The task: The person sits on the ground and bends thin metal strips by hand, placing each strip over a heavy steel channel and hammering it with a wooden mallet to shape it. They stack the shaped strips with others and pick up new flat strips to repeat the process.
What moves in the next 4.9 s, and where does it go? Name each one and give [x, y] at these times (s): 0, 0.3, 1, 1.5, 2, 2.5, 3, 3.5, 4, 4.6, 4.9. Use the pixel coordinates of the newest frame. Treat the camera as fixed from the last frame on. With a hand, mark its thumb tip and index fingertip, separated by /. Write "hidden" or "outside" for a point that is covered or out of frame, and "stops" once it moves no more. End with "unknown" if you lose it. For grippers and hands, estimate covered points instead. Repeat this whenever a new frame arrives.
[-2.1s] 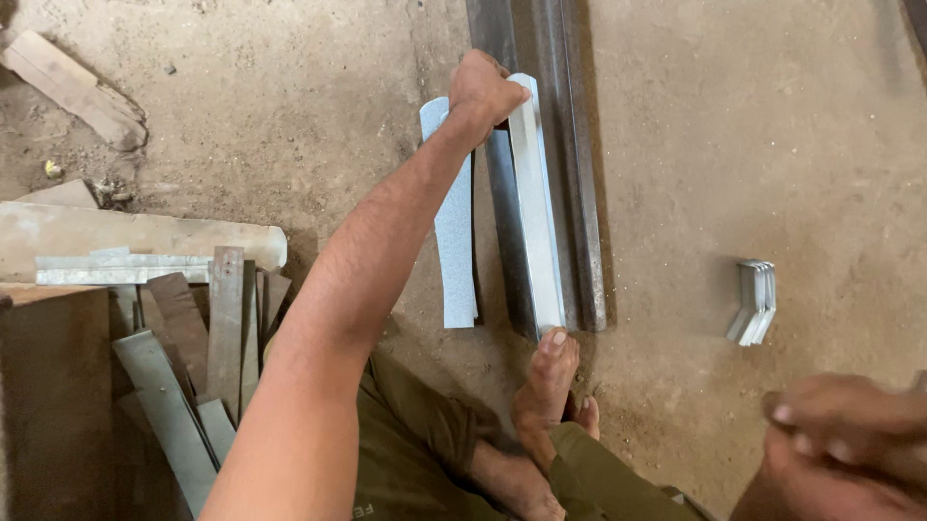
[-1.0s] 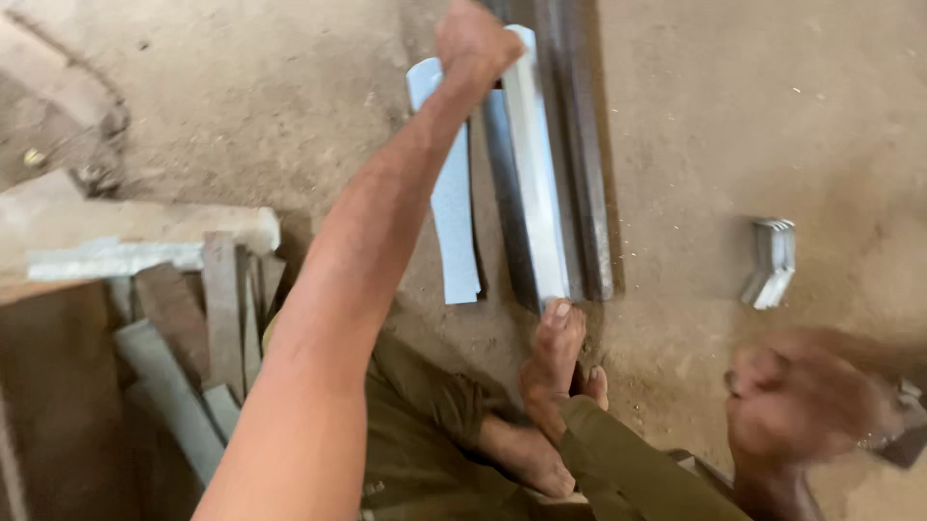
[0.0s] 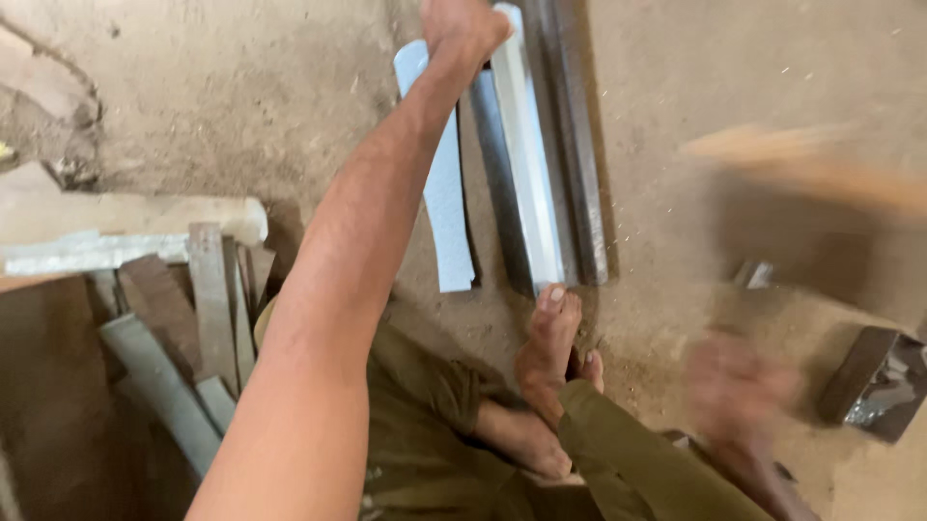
wooden mallet: [804, 239] [649, 275] [588, 248] [663, 246] [665, 145] [665, 145] [655, 61] [698, 103] [723, 194] [595, 171] [596, 172]
creased metal strips: [527, 148] [525, 152] [515, 120] [613, 128] [600, 281] [601, 219] [295, 241] [383, 211] [399, 207] stops
left hand: [501, 18]/[483, 17] [501, 20]/[483, 24] [515, 94]/[502, 82] [572, 180]/[563, 171] [586, 283]/[606, 273] [636, 212]/[648, 204] [419, 220]/[422, 209] [462, 198]/[485, 174] [475, 194]/[504, 165] stops
right hand: [697, 344]/[694, 337] [637, 338]/[641, 337] [634, 332]/[637, 337] [601, 297]/[651, 253] [532, 245]/[537, 218] [543, 217]/[534, 203] [618, 79]/[630, 60] [681, 108]/[671, 116] [644, 302]/[645, 285] [620, 266]/[592, 281] [618, 270]/[593, 285]

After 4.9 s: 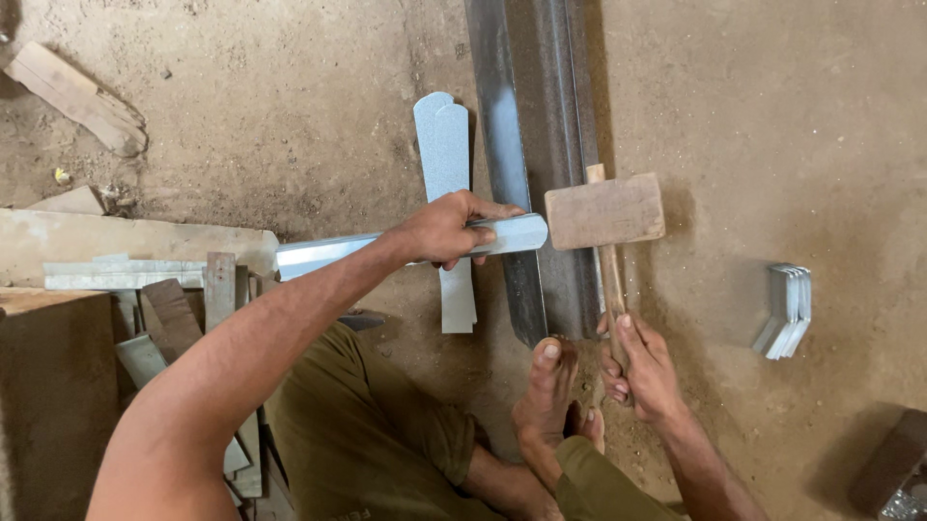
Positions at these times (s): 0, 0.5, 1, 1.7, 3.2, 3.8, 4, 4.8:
wooden mallet: [605, 224] [615, 277] [758, 170] [785, 206] [692, 251] [683, 253] [689, 261] [574, 238]
creased metal strips: [413, 246] [413, 246] [414, 245] [416, 247] [471, 246] [469, 240] stops
right hand: [630, 321]/[603, 334] [645, 357]/[650, 347] [704, 326]/[693, 309] [687, 321]/[652, 336] [599, 210]/[585, 222] [654, 332]/[679, 321] [670, 360]/[693, 340] [620, 344]/[639, 349]

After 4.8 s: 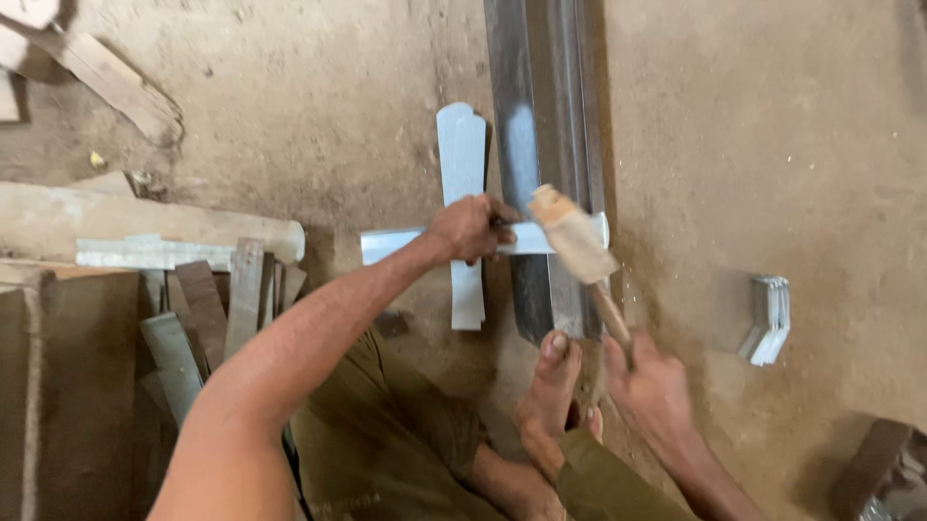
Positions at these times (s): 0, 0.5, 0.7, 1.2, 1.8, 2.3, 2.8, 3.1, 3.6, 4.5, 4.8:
wooden mallet: [577, 246] [910, 246] [631, 218] [613, 235] [647, 211] stops
creased metal strips: [485, 240] [492, 242] [490, 241] [454, 245] [496, 246] [734, 364] [762, 366] [783, 320] [744, 359] stops
flat rounded metal strips: [463, 195] [463, 195] [463, 195] [463, 195] [463, 195] [463, 195] [463, 195] [462, 213] [462, 217] [483, 230] [489, 248]
left hand: [513, 237]/[524, 219] [512, 237]/[525, 223] [517, 237]/[531, 223] [448, 246]/[461, 235] [464, 252]/[476, 252] [476, 240]/[481, 231] [453, 208]/[408, 177] [471, 206]/[426, 171] [462, 197]/[429, 181] [522, 259]/[480, 169] [527, 280]/[490, 177]
right hand: [617, 346]/[634, 353] [789, 398]/[739, 381] [649, 304]/[638, 332] [621, 345]/[610, 367] [593, 313]/[624, 282] [733, 323]/[743, 326] [748, 311]/[780, 301] [742, 314]/[802, 299] [662, 330]/[696, 314] [489, 366]/[499, 315] [492, 378]/[503, 324]

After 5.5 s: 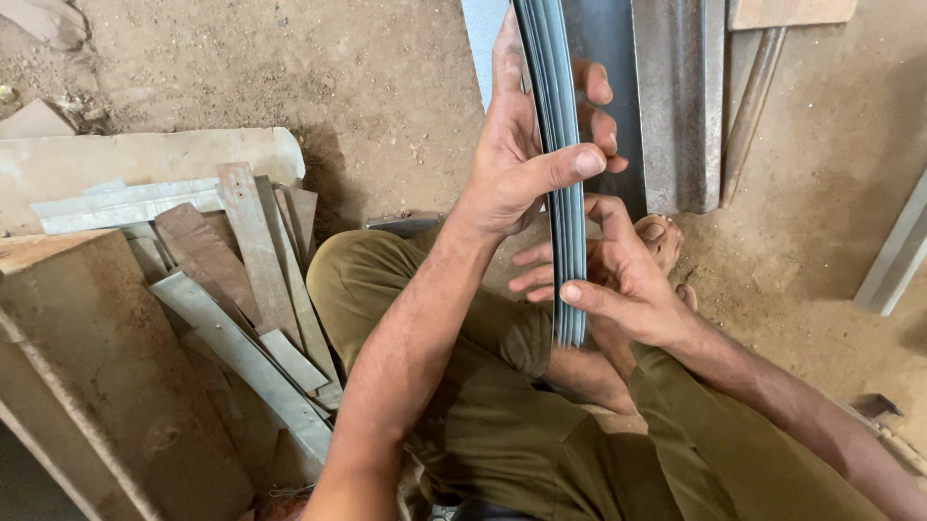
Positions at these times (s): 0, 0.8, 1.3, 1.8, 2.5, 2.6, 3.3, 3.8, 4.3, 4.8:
flat rounded metal strips: [559, 145] [566, 138] [547, 138] [536, 122] [517, 87] [668, 32] outside outside outside outside
left hand: [596, 156]/[524, 11] [581, 175]/[537, 18] [579, 158]/[561, 43] [552, 142]/[533, 32] [603, 97]/[482, 6] [716, 136]/outside [716, 110]/[692, 20] [561, 39]/outside [581, 126]/[557, 46] [529, 137]/[510, 80]
right hand: [564, 281]/[562, 210] [567, 279]/[564, 206] [558, 297]/[560, 214] [571, 257]/[555, 202] [585, 235]/[584, 208] [621, 215]/[610, 200] [641, 142]/[644, 101] [633, 155]/[633, 135] [597, 153]/[599, 150] [702, 128]/[745, 96]

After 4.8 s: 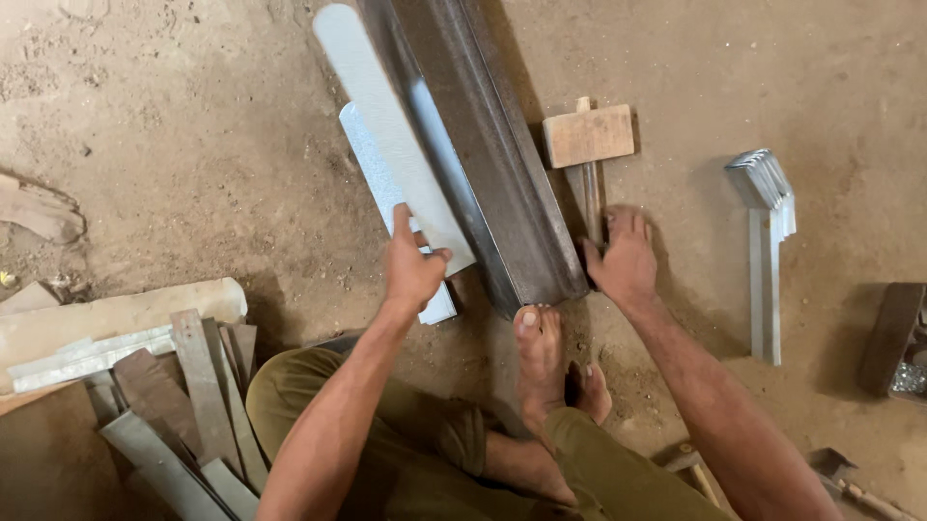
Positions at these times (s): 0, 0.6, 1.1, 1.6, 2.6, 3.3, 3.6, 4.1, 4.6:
wooden mallet: [588, 145] [583, 247] [590, 247] [689, 216] [501, 67] [534, 13] [793, 117] outside [590, 110]
flat rounded metal strips: [394, 142] [443, 143] [450, 148] [462, 171] [479, 199] stops
left hand: [448, 256]/[426, 216] [484, 249]/[468, 205] [490, 252]/[459, 204] [498, 276]/[472, 228] [437, 97]/[422, 103] [436, 96]/[429, 106] [436, 91]/[428, 104] [438, 97]/[427, 111] [432, 84]/[421, 101]
right hand: [587, 230]/[608, 203] [625, 348]/[610, 351] [665, 344]/[657, 339] [665, 325]/[650, 310] [546, 148]/[539, 181] [563, 134]/[576, 144] [598, 135]/[587, 155] [652, 177]/[620, 198] [637, 240]/[626, 235]

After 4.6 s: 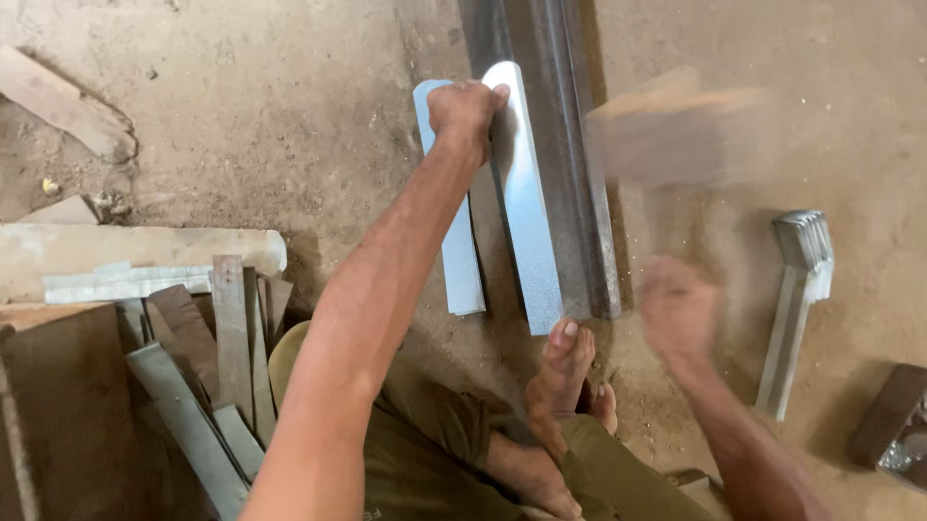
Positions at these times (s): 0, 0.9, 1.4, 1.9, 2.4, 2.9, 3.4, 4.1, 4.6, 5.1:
wooden mallet: [678, 145] [813, 247] [618, 287] [768, 266] [850, 264] [856, 169] [787, 57] [658, 65] [871, 38] [671, 139]
left hand: [503, 78]/[488, 92] [499, 83]/[485, 96] [501, 86]/[479, 103] [500, 87]/[487, 95] [500, 89]/[489, 93] [502, 88]/[490, 95] [503, 87]/[490, 95] [504, 87]/[490, 93] [503, 87]/[489, 94] [538, 250]/[511, 218]
right hand: [676, 275]/[663, 268] [680, 381]/[687, 379] [726, 375]/[676, 377] [685, 327]/[654, 340] [666, 280]/[646, 300] [672, 246]/[640, 269] [683, 205]/[647, 228] [650, 165]/[628, 206] [675, 142]/[646, 169] [670, 243]/[645, 269]

